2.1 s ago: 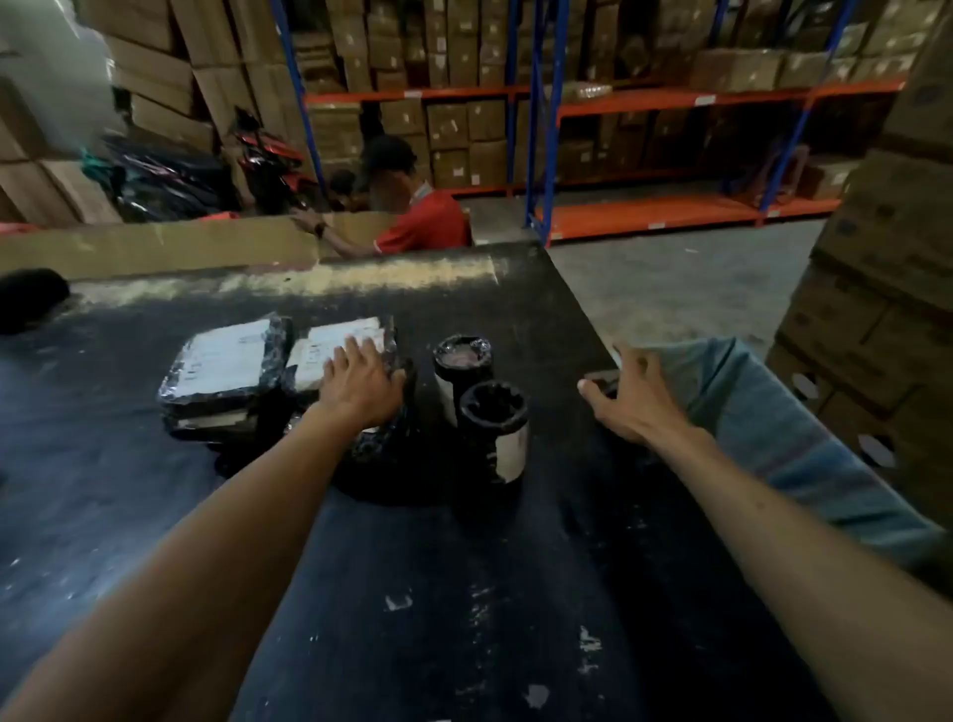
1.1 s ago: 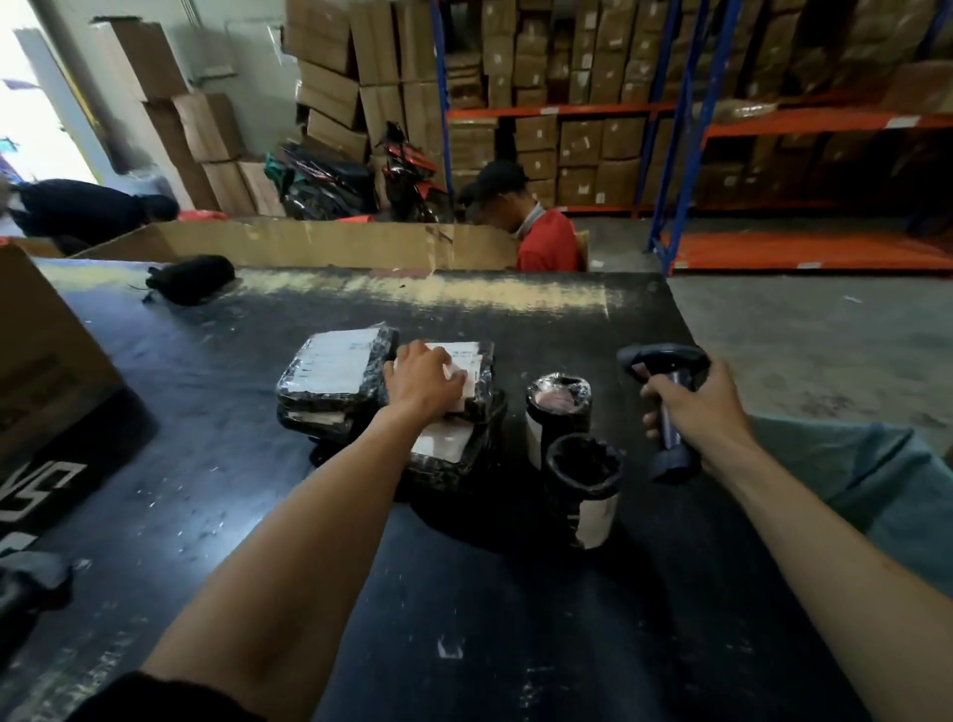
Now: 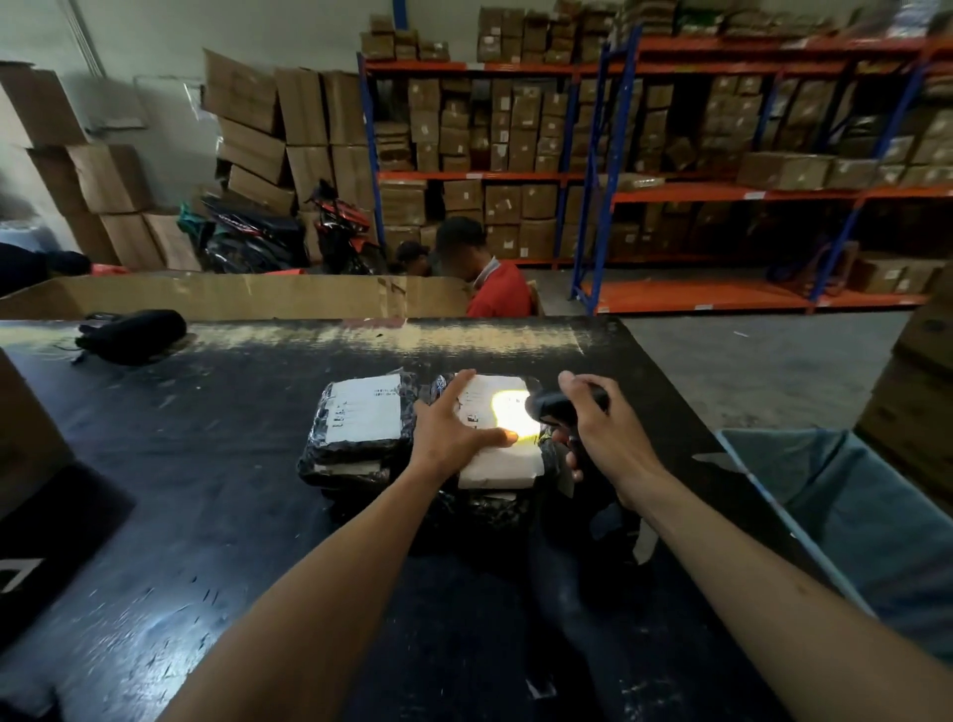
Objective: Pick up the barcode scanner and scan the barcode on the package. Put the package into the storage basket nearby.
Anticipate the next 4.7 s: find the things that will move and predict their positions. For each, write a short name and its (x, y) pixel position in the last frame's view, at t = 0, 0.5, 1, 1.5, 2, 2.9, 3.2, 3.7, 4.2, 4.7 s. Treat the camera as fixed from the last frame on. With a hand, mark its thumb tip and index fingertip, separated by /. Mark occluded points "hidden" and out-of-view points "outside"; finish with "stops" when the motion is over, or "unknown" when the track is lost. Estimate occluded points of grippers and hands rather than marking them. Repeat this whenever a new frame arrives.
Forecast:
black handheld barcode scanner: (578, 417) (579, 424) (581, 427) (564, 558) (566, 607) (553, 616) stops
flat black-wrapped package with white label: (491, 432) (482, 434) (486, 435) (442, 401) (471, 432) (801, 443) (888, 478) (834, 546) (730, 555) (729, 570)
left hand: (518, 437)/(474, 371) (515, 444)/(472, 371) (519, 446)/(476, 371) (476, 408)/(415, 351) (499, 438)/(440, 374) (784, 393)/(757, 376) (856, 415)/(820, 413) (774, 486)/(742, 458) (765, 491)/(741, 458) (768, 492)/(746, 458)
right hand: (563, 369)/(565, 381) (567, 378)/(573, 382) (567, 376)/(571, 384) (519, 508)/(543, 509) (527, 558)/(561, 566) (807, 444)/(847, 401) (899, 477)/(900, 442) (840, 543)/(842, 517) (741, 559)/(740, 539) (730, 583)/(729, 551)

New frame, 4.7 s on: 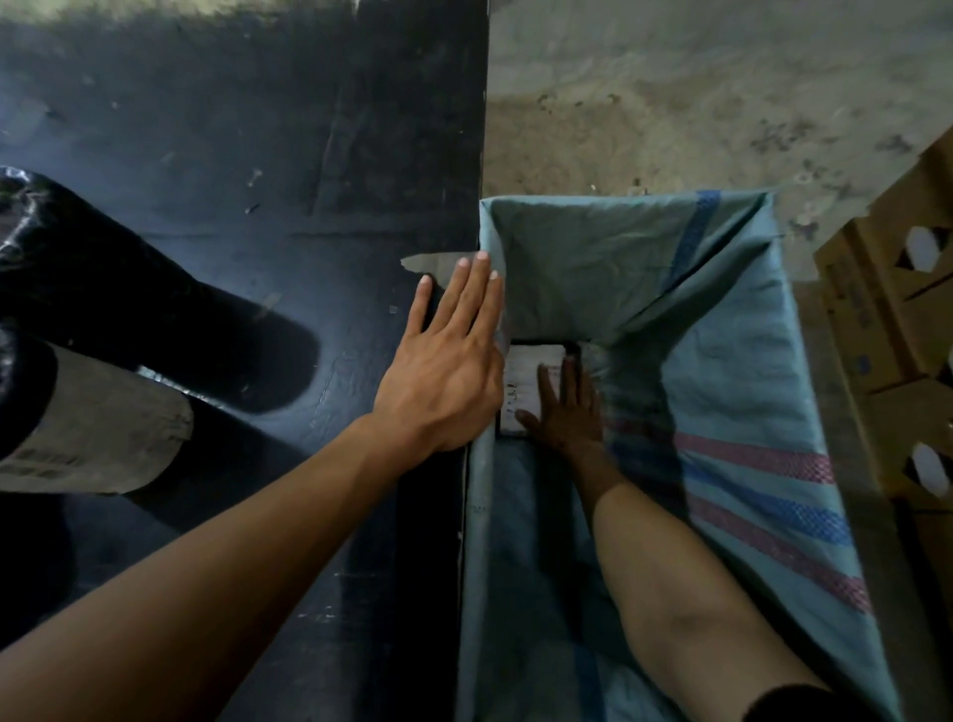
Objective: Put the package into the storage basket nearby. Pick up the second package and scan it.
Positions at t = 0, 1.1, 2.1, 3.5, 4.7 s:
left hand: (494, 338)/(490, 267) (482, 379)/(463, 323) outside outside outside
right hand: (519, 408)/(547, 364) (545, 462)/(598, 397) outside outside outside

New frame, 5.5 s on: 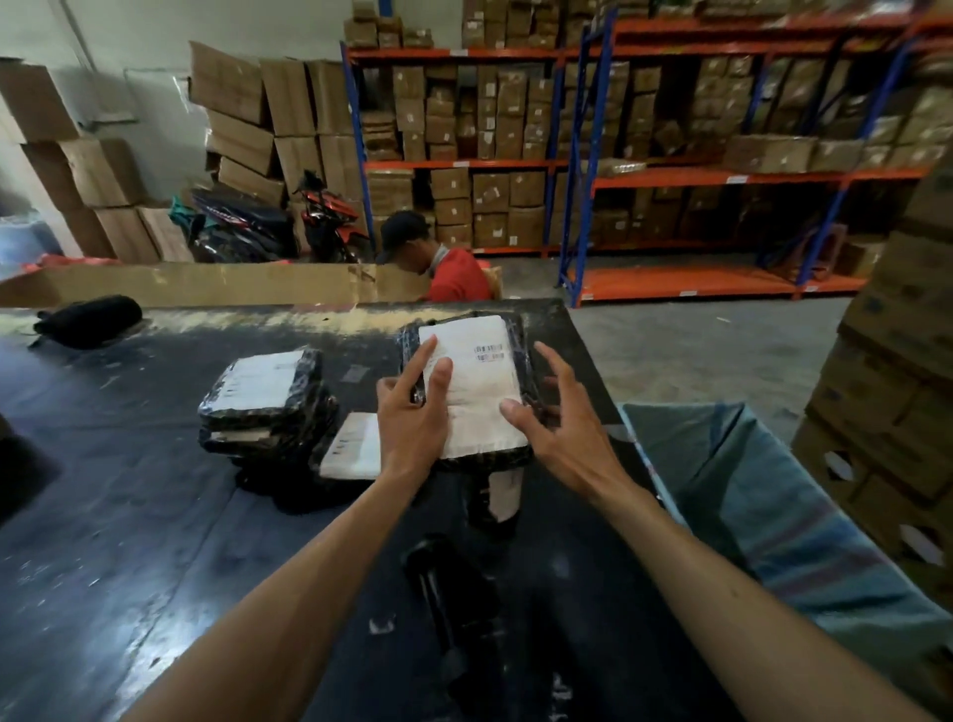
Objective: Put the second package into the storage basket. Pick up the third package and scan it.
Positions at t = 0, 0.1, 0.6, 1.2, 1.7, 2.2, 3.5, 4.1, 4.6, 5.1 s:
black handheld barcode scanner: (442, 595) (442, 595) (442, 595) (442, 595) (442, 595) (442, 595) (442, 595) (442, 595) (441, 579) (453, 545)
flat black-wrapped package with white label: (471, 387) (545, 378) (765, 434) (681, 589) (668, 603) (667, 608) hidden hidden hidden hidden
flat black-wrapped package with white label: (357, 448) (357, 448) (357, 448) (357, 448) (357, 448) (357, 448) (357, 448) (357, 448) (374, 460) (368, 483)
left hand: (448, 362)/(437, 337) (502, 353)/(496, 331) (673, 415)/(646, 400) (658, 463)/(640, 435) (656, 464)/(639, 436) (655, 467)/(638, 438) (635, 412)/(610, 409) (384, 423)/(352, 418) (390, 449)/(331, 429) (381, 471)/(330, 444)
right hand: (503, 402)/(538, 340) (536, 395)/(573, 330) (732, 455)/(757, 411) (681, 597)/(676, 575) (672, 612)/(678, 579) (651, 645)/(645, 589) (665, 436)/(673, 417) (408, 464)/(412, 439) (387, 542)/(440, 519) (423, 493)/(429, 522)

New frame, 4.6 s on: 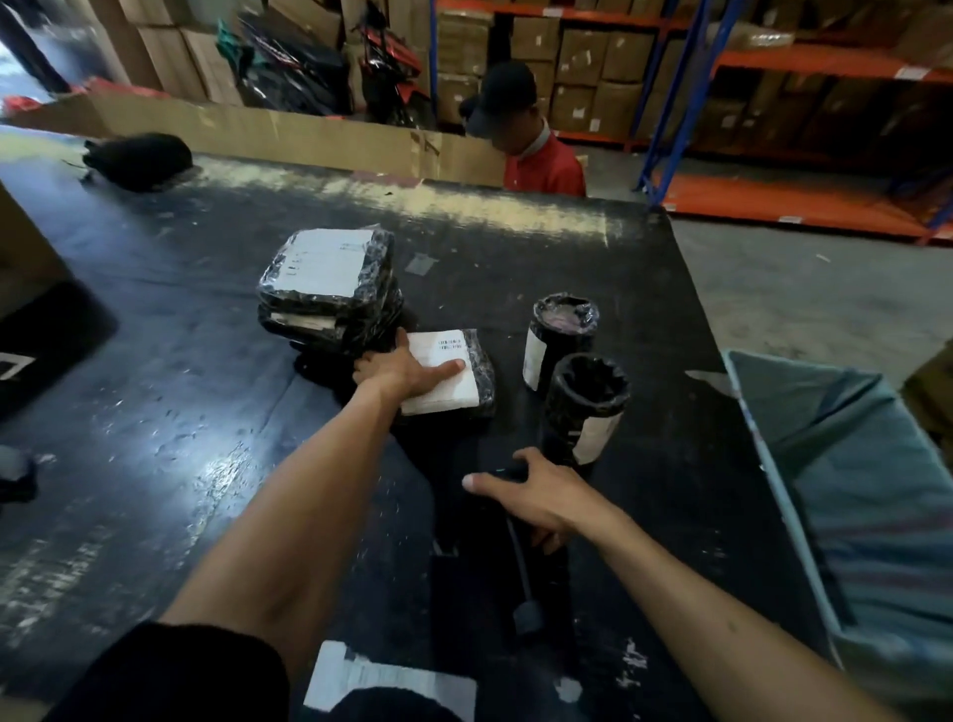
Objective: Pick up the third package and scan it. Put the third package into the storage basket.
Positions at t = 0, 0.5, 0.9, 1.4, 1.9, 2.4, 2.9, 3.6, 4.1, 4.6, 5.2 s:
black handheld barcode scanner: (514, 521) (536, 492) (531, 403) (529, 369) (519, 357) (515, 404) (479, 484) (485, 500) stops
flat black-wrapped package with white label: (444, 372) (439, 400) (432, 398) (436, 386) (439, 376) (403, 343) (382, 352) (557, 314) (861, 369) (767, 474) (707, 475)
left hand: (462, 363)/(396, 328) (454, 389)/(396, 347) (447, 400)/(417, 345) (457, 384)/(426, 330) (459, 374)/(429, 318) (429, 343)/(390, 287) (400, 347)/(352, 300) (570, 313)/(522, 248) (837, 298)/(809, 283) (770, 411)/(739, 375) (759, 412)/(740, 377)
right hand: (463, 476)/(512, 451) (508, 430)/(507, 459) (499, 340)/(510, 349) (507, 311)/(522, 316) (501, 301)/(515, 310) (482, 356)/(506, 350) (437, 448)/(471, 436) (600, 312)/(639, 246) (854, 371)/(902, 318) (768, 470)/(785, 442) (713, 470)/(729, 448)

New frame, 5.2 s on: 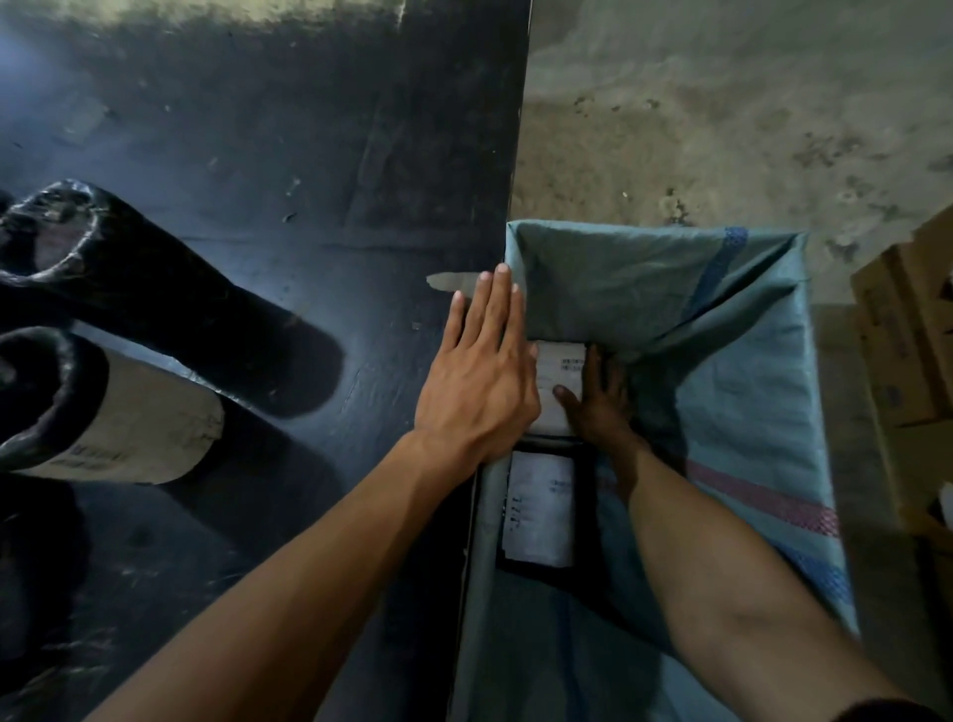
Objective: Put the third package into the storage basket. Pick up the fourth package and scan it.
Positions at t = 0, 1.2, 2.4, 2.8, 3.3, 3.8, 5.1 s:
black handheld barcode scanner: (22, 573) (22, 573) (22, 573) (22, 573) outside outside outside
left hand: (525, 343)/(509, 279) (546, 350)/(504, 277) outside outside outside outside outside
right hand: (558, 386)/(597, 349) (589, 405)/(636, 376) outside outside/(13, 415) outside outside outside

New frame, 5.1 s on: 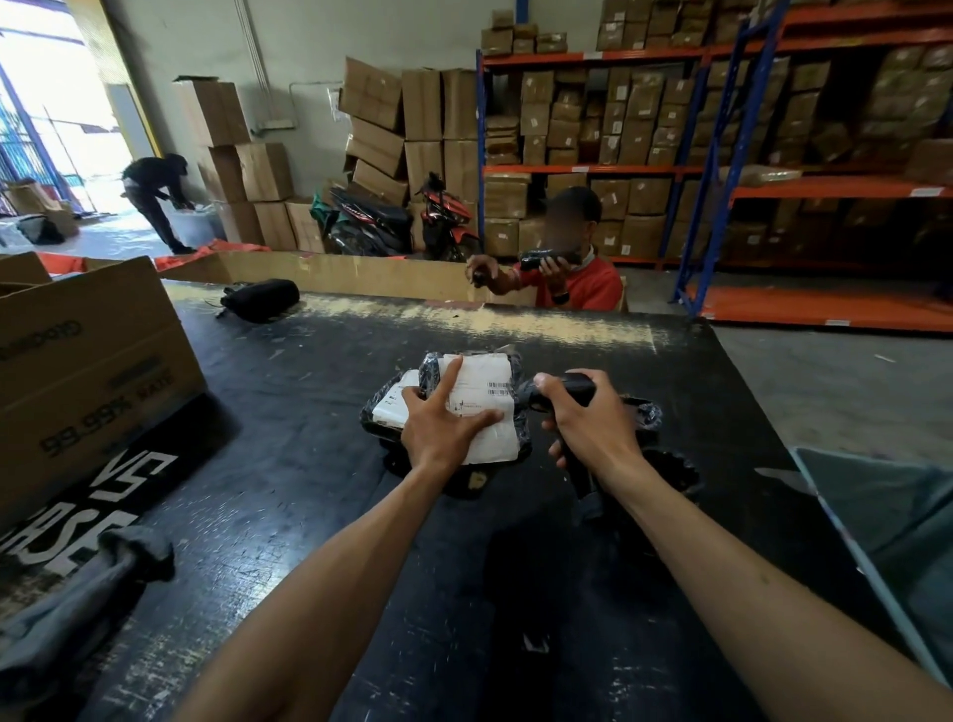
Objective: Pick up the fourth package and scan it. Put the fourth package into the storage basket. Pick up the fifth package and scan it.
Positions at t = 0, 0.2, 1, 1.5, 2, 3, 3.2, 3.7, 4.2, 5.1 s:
black handheld barcode scanner: (569, 417) (571, 476) (570, 571) stops
flat black-wrapped package with white label: (474, 408) (461, 407) (468, 424) (638, 387) (949, 471) (869, 663) (858, 681) (857, 679) (878, 693) hidden
left hand: (505, 410)/(459, 356) (491, 405)/(441, 361) (495, 424)/(439, 377) (612, 354)/(587, 331) (867, 412)/(824, 412) (869, 533)/(824, 495) (871, 534)/(826, 494) (870, 536)/(825, 498) (881, 537)/(821, 493) (517, 351)/(499, 348)
right hand: (538, 376)/(562, 375) (535, 439)/(562, 441) (539, 483)/(583, 459) (641, 386)/(681, 322) (924, 490)/outside (858, 680)/(855, 633) (850, 691)/(861, 650) (816, 699)/(816, 647) (847, 616)/(862, 583) (641, 368)/(649, 351)

